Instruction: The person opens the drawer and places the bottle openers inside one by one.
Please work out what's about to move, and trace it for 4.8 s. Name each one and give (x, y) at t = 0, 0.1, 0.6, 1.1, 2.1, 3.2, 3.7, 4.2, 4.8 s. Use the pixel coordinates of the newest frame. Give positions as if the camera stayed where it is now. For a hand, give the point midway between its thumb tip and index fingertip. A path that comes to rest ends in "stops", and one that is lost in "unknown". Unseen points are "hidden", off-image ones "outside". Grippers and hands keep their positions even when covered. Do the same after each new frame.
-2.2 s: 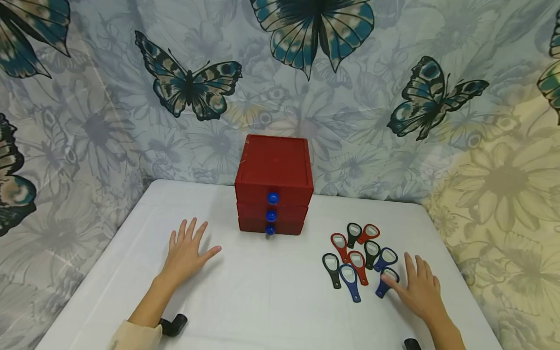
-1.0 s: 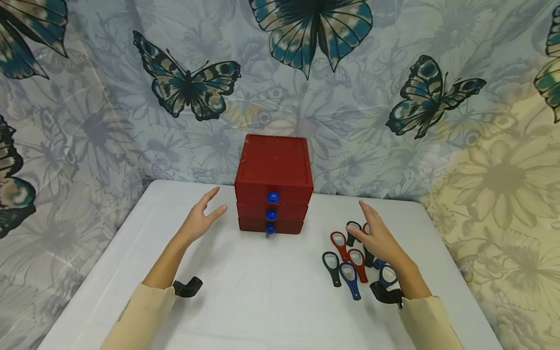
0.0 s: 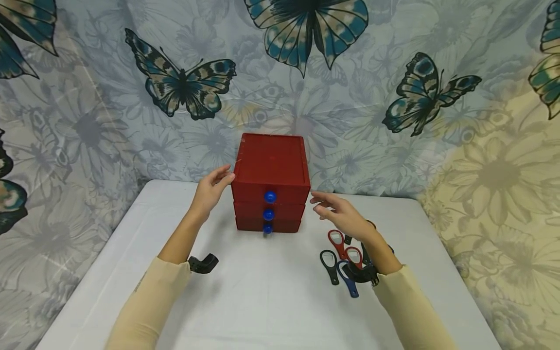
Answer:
red drawer with blue knob: (270, 193) (270, 193) (270, 193) (271, 193) (270, 206) (269, 223) stops
right hand: (321, 202) (316, 202) (295, 200) (276, 202) (274, 221) (306, 277) (381, 262) (397, 277) (396, 285)

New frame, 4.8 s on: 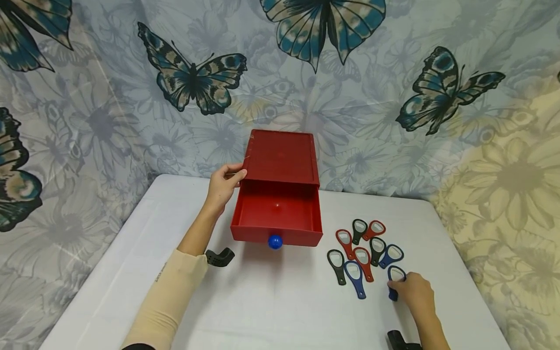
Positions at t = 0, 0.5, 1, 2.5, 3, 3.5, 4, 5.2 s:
blue bottle opener: (396, 281) (397, 284) (397, 283) (384, 209) (363, 186) (329, 179) (297, 190) (259, 215)
right hand: (407, 289) (409, 295) (410, 293) (397, 214) (375, 191) (342, 185) (309, 197) (283, 203)

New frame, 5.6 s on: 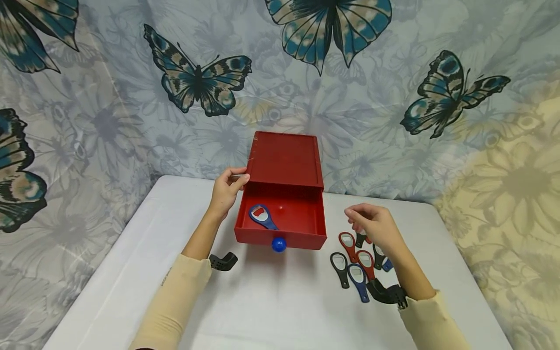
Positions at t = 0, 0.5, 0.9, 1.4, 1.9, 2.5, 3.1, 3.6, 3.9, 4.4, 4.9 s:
blue bottle opener: (388, 264) (388, 264) (388, 264) (395, 259) (399, 263) (406, 268) (404, 265) (401, 257) (396, 246) (389, 218) (371, 195)
right hand: (354, 212) (399, 230) (408, 245) (406, 262) (410, 265) (415, 274) (415, 271) (413, 262) (407, 252) (398, 221) (380, 197)

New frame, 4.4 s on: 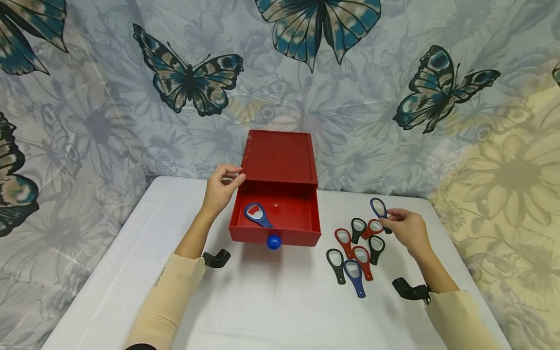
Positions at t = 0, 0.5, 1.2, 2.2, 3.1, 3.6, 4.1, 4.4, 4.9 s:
blue bottle opener: (382, 214) (362, 191) (344, 175) (303, 179) (282, 206) (278, 212) stops
right hand: (392, 217) (374, 193) (355, 178) (315, 184) (292, 209) (285, 210) (308, 196) (343, 194) (373, 204)

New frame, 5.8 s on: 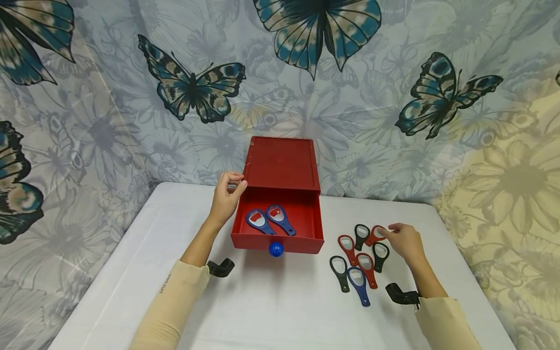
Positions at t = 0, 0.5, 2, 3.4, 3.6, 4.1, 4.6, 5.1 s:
black bottle opener: (381, 256) (380, 256) (386, 259) (383, 225) (379, 213) (358, 189) (333, 179) (309, 185)
right hand: (394, 230) (396, 246) (399, 268) (395, 232) (390, 219) (369, 192) (346, 184) (324, 192)

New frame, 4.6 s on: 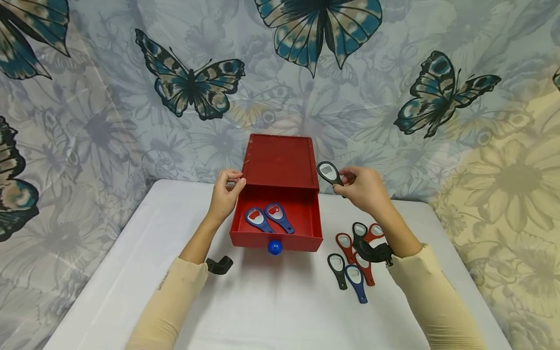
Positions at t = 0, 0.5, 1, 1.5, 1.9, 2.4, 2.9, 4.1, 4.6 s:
black bottle opener: (333, 177) (308, 184) (294, 199) (293, 203) (292, 210) (295, 211) stops
right hand: (345, 182) (323, 190) (307, 206) (308, 211) (307, 216) (304, 212) (303, 208) (280, 263) (281, 257)

